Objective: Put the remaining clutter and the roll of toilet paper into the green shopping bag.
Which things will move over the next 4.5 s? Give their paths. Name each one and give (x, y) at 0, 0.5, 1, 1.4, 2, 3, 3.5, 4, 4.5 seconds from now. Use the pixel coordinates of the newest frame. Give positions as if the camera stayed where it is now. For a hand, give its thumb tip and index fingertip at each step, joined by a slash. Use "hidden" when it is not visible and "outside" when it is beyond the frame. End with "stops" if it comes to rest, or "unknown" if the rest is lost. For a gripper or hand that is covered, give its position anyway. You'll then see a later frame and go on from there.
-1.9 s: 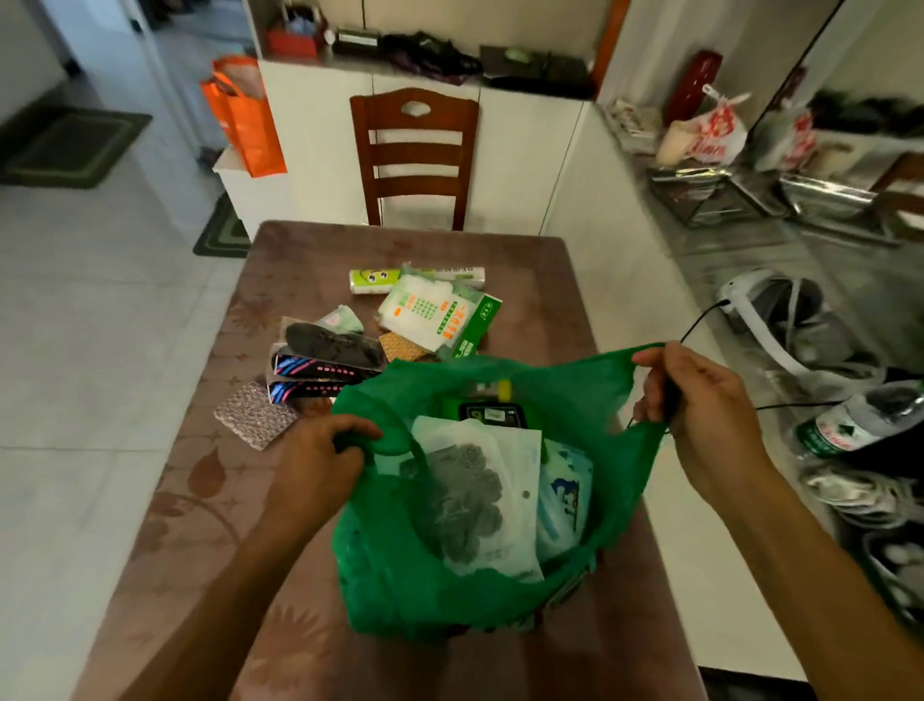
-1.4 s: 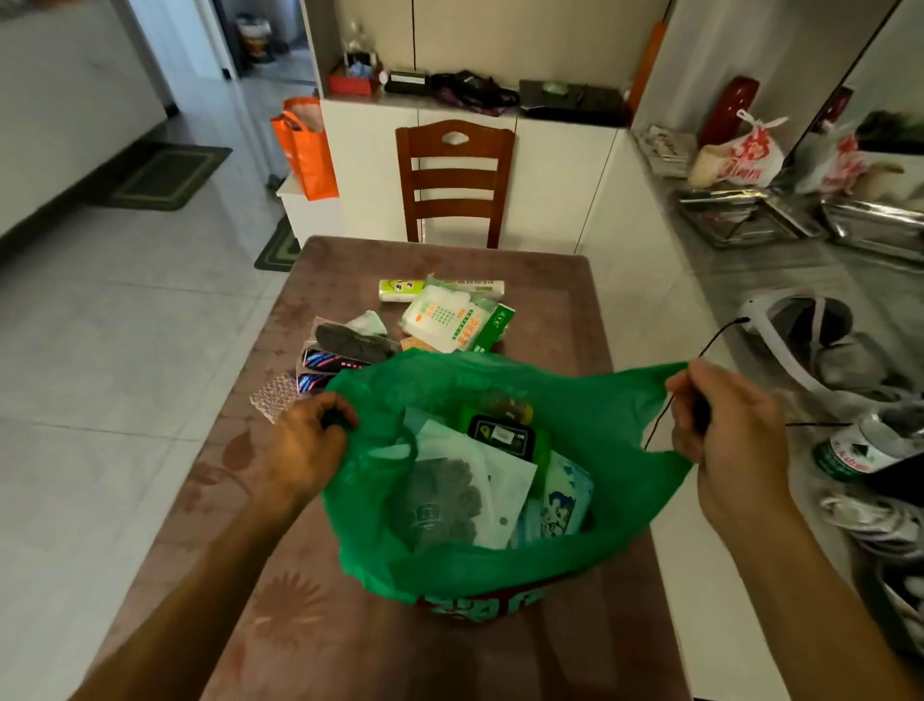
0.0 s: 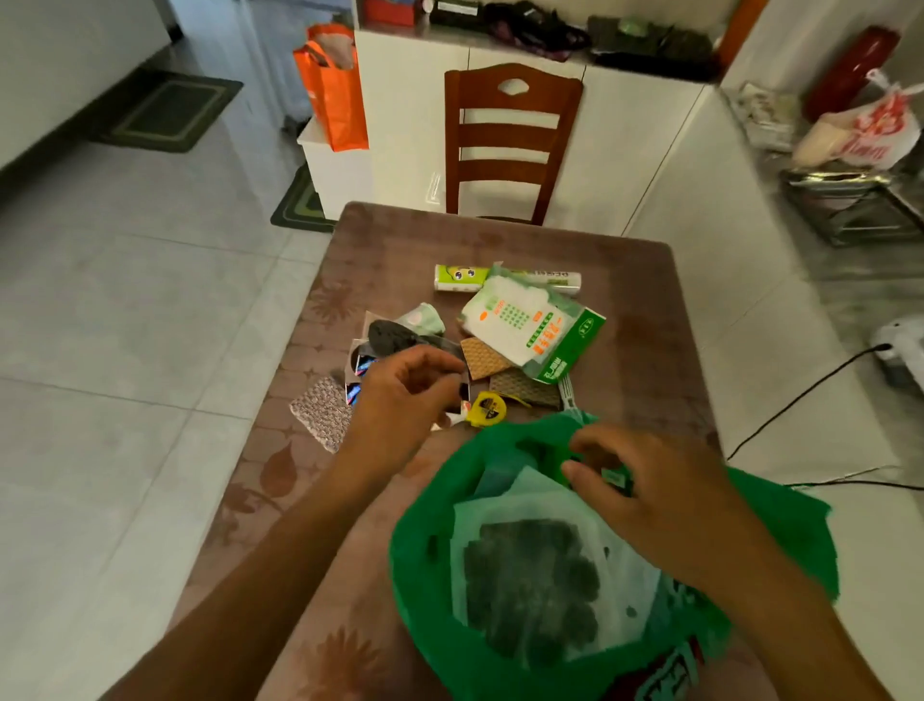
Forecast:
green shopping bag: (592, 564) (592, 564) (592, 564) (592, 564) (592, 564) (568, 558) (553, 558) (598, 567) (585, 558)
black insole pack: (397, 343) (416, 356) (456, 275) (623, 458) (775, 434) (583, 559) (583, 559) (583, 559) hidden
black insole pack: (355, 390) (427, 393) (414, 259) (510, 429) (587, 555) (603, 457) (603, 457) (603, 457) hidden
white and green glove pack: (530, 324) (530, 324) (530, 324) (530, 324) (530, 324) (532, 324) (634, 283) (570, 563) (559, 569)
left hand: (456, 383)/(462, 374) (403, 402)/(411, 363) (422, 302)/(426, 291) (560, 485)/(544, 459) (526, 562)/(510, 492) (501, 461)/(511, 441) (512, 457)/(511, 402) (432, 490)/(441, 470) (445, 495)/(472, 449)
right hand: (559, 463)/(565, 461) (553, 425)/(546, 411) (590, 388)/(605, 353) (643, 439)/(641, 403) (803, 453)/(836, 393) (551, 365)/(555, 356) (663, 321)/(638, 284) (648, 565)/(644, 522) (479, 420)/(472, 393)

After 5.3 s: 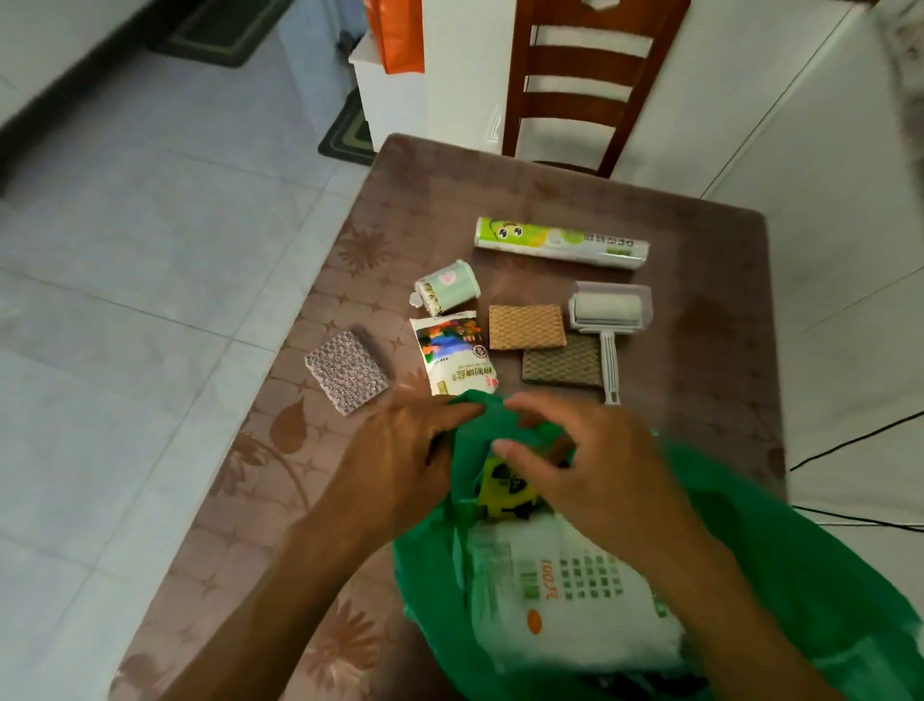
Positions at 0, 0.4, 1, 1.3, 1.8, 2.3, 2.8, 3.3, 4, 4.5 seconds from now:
green shopping bag: (621, 571) (569, 532) (588, 590) (657, 610) (615, 560) (611, 585) (623, 609) (609, 592) (636, 621) (677, 614)
white pouch with colorful print: (455, 354) (451, 356) (721, 559) (593, 530) (598, 488) stops
white lint roller: (609, 322) (609, 322) (609, 322) (609, 322) (608, 318) (605, 297) (526, 572) (535, 561) stops
pinkish silver scouring pad: (346, 371) (346, 371) (346, 371) (346, 371) (346, 371) (346, 371) (346, 371) (389, 378) (572, 408) (896, 647)
left hand: (449, 433)/(487, 405) (443, 463)/(477, 426) (510, 458)/(554, 372) (495, 493)/(553, 410) (490, 487)/(549, 416) (502, 490)/(532, 425) (480, 522)/(526, 418) unknown
right hand: (494, 422)/(494, 385) (455, 381)/(479, 375) (718, 580)/(680, 519) (615, 542)/(629, 544) (590, 375)/(606, 361) (650, 344)/(646, 352) (635, 595)/(607, 552) (597, 532)/(590, 514) outside outside

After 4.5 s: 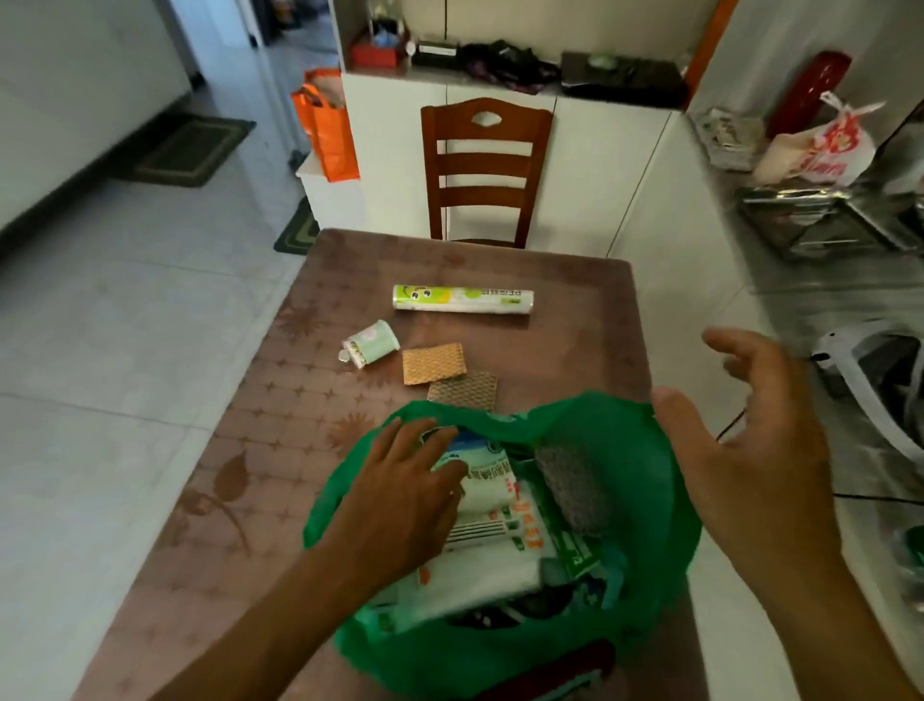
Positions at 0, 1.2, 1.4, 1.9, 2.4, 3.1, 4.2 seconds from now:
green shopping bag: (513, 542) (501, 501) (488, 530) (496, 548) (495, 553) (484, 549) (491, 544)
orange scouring pad: (433, 363) (452, 323) (481, 328) (463, 471) (475, 422) stops
olive scouring pad: (463, 392) (474, 342) (527, 361) (525, 502) (524, 418) stops
left hand: (452, 507)/(454, 478) (392, 436)/(420, 406) (397, 435)/(420, 385) (328, 477)/(358, 427) (337, 611)/(343, 551) (381, 464)/(355, 456) (328, 446)/(337, 464)
right hand: (659, 383)/(692, 341) (469, 348)/(468, 328) (495, 365)/(491, 332) (522, 571)/(510, 482) (564, 465)/(598, 387) (528, 460)/(536, 464) (483, 551)/(480, 513)

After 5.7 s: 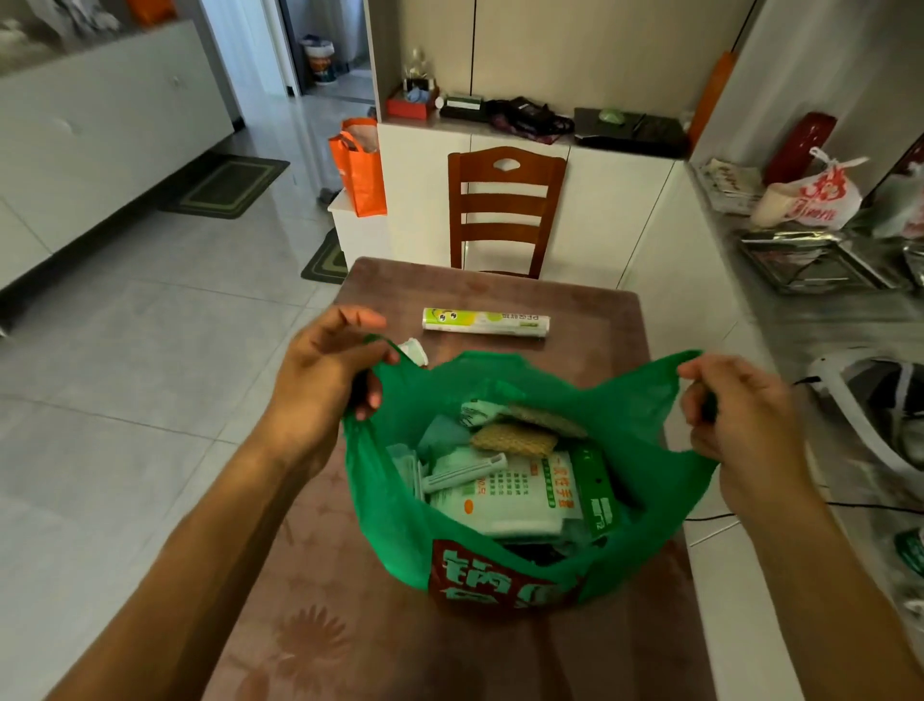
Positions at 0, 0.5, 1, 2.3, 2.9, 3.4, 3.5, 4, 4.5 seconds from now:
small pale green container: (413, 351) (413, 351) (413, 351) (392, 339) (553, 448) (513, 503) (513, 503) (513, 503) hidden
green and white cling film roll: (485, 322) (485, 322) (485, 322) (486, 218) (701, 277) (558, 345) (496, 387) (527, 470) (533, 465)
left hand: (382, 357)/(385, 336) (396, 375)/(388, 357) (396, 345)/(383, 328) (405, 350)/(392, 318) (570, 491)/(565, 400) (427, 441)/(404, 393) (386, 418)/(383, 406) (393, 376)/(411, 374) (387, 343)/(411, 359)
right hand: (709, 366)/(686, 380) (672, 375)/(706, 349) (476, 308)/(483, 281) (486, 271)/(502, 253) (619, 317)/(634, 282) (535, 445)/(531, 407) (535, 454)/(525, 415) (539, 489)/(526, 446) (676, 423)/(664, 402)

